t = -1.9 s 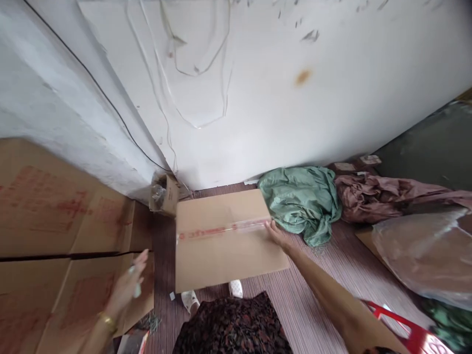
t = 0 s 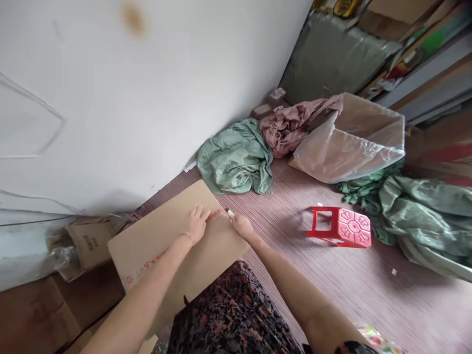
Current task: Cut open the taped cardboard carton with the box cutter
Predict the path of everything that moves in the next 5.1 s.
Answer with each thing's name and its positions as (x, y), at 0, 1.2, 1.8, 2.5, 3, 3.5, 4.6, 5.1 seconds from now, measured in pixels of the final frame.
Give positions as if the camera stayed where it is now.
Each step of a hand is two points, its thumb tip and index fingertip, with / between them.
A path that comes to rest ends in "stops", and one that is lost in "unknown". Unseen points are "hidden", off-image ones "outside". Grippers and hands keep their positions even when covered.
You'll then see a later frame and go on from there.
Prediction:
taped cardboard carton: (177, 251) (186, 239) (180, 246) (169, 275) (164, 282) (169, 280) (153, 283) (173, 264)
white box cutter: (231, 214) (230, 217) (207, 242) (125, 317) (129, 295) (136, 295) (131, 337) (158, 283)
left hand: (202, 221)/(209, 212) (214, 198)/(220, 202) (203, 240)/(211, 252) (117, 323)/(134, 314) (124, 303)/(130, 300) (132, 302)/(137, 301) (124, 338)/(135, 339) (149, 311)/(146, 310)
right hand: (232, 216)/(232, 219) (230, 217)/(232, 220) (199, 233)/(207, 246) (140, 298)/(137, 292) (129, 288)/(129, 286) (135, 280)/(134, 282) (123, 332)/(132, 330) (155, 287)/(165, 281)

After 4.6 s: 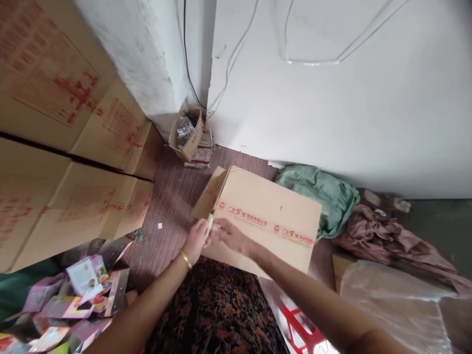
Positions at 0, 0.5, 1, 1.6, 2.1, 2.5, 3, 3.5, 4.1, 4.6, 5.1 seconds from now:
taped cardboard carton: (264, 221) (271, 223) (273, 224) (275, 221) (272, 218) (276, 222) (277, 224) (279, 222) (272, 220) (281, 225) (274, 226)
white box cutter: (209, 226) (243, 217) (221, 206) (291, 228) (337, 242) (308, 230) (284, 225) (316, 234) (308, 240) (327, 241) (308, 233)
left hand: (206, 222)/(208, 230) (219, 223)/(210, 217) (215, 215)/(214, 219) (221, 206)/(220, 211) (236, 208)/(227, 210) (237, 214)/(227, 214) (237, 214)/(229, 219) (238, 213)/(231, 219) (238, 214)/(230, 217) (238, 215)/(231, 220) (239, 218)/(232, 222)
right hand: (215, 221)/(212, 223) (245, 218)/(245, 220) (228, 212)/(224, 208) (304, 235)/(298, 233) (343, 254)/(333, 251) (317, 237)/(309, 235) (289, 231)/(282, 228) (329, 243)/(320, 239) (310, 245)/(307, 242) (328, 242)/(317, 243) (312, 236)/(305, 234)

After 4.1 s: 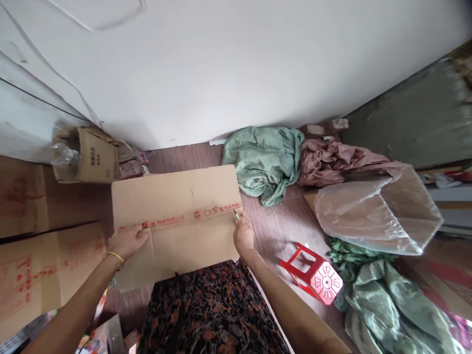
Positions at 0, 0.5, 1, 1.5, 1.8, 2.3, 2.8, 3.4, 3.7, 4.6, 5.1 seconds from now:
taped cardboard carton: (177, 222) (183, 223) (186, 225) (186, 227) (185, 223) (188, 228) (193, 228) (192, 225) (192, 222) (192, 234) (192, 238)
white box cutter: (237, 216) (247, 211) (234, 210) (233, 219) (218, 215) (218, 227) (222, 231) (219, 228) (218, 223) (249, 232) (254, 252)
left hand: (146, 232)/(141, 239) (144, 234)/(139, 243) (147, 236)/(145, 243) (142, 243)/(143, 250) (158, 236)/(152, 239) (159, 240)/(156, 248) (165, 235)/(163, 241) (167, 234)/(165, 239) (167, 231)/(166, 238) (147, 309)/(156, 295) (145, 314)/(154, 304)
right hand: (238, 221)/(240, 217) (245, 212)/(242, 216) (235, 212)/(234, 211) (241, 222)/(237, 222) (221, 217)/(219, 215) (222, 229)/(221, 230) (227, 233)/(225, 236) (224, 232)/(221, 233) (222, 228)/(218, 227) (250, 240)/(247, 241) (252, 261)/(248, 259)

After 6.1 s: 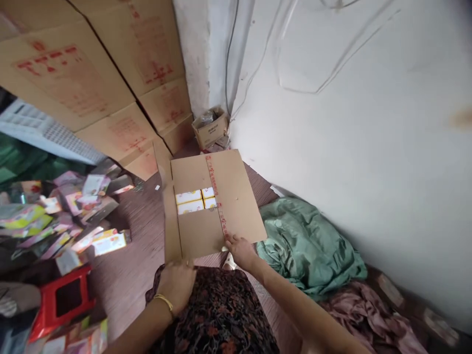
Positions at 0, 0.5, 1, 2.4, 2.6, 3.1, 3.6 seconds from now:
taped cardboard carton: (206, 205) (197, 209) (212, 211) (206, 202) (209, 199) (215, 204) (226, 219)
white box cutter: (226, 239) (220, 248) (229, 254) (236, 217) (234, 212) (244, 202) (262, 189)
left hand: (191, 267)/(193, 260) (168, 261)/(172, 250) (204, 242)/(198, 231) (203, 176)/(201, 168) (203, 176)/(201, 169) (222, 205)/(219, 212) (241, 273)/(243, 268)
right hand: (229, 250)/(226, 248) (224, 249)/(221, 246) (229, 256)/(230, 254) (239, 213)/(239, 212) (240, 209)/(238, 209) (252, 196)/(248, 201) (270, 188)/(261, 189)

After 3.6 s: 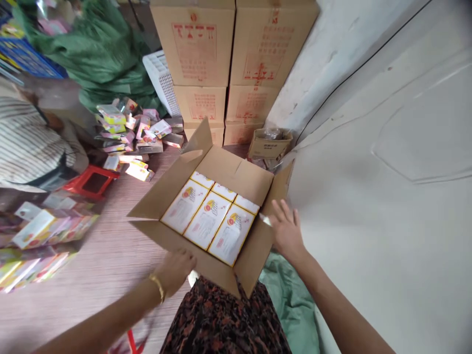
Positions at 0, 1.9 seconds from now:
taped cardboard carton: (214, 214) (203, 208)
white box cutter: (265, 219) (231, 247)
left hand: (189, 264)/(194, 263) (156, 201)/(154, 202)
right hand: (274, 224)/(265, 219) (238, 239)/(235, 241)

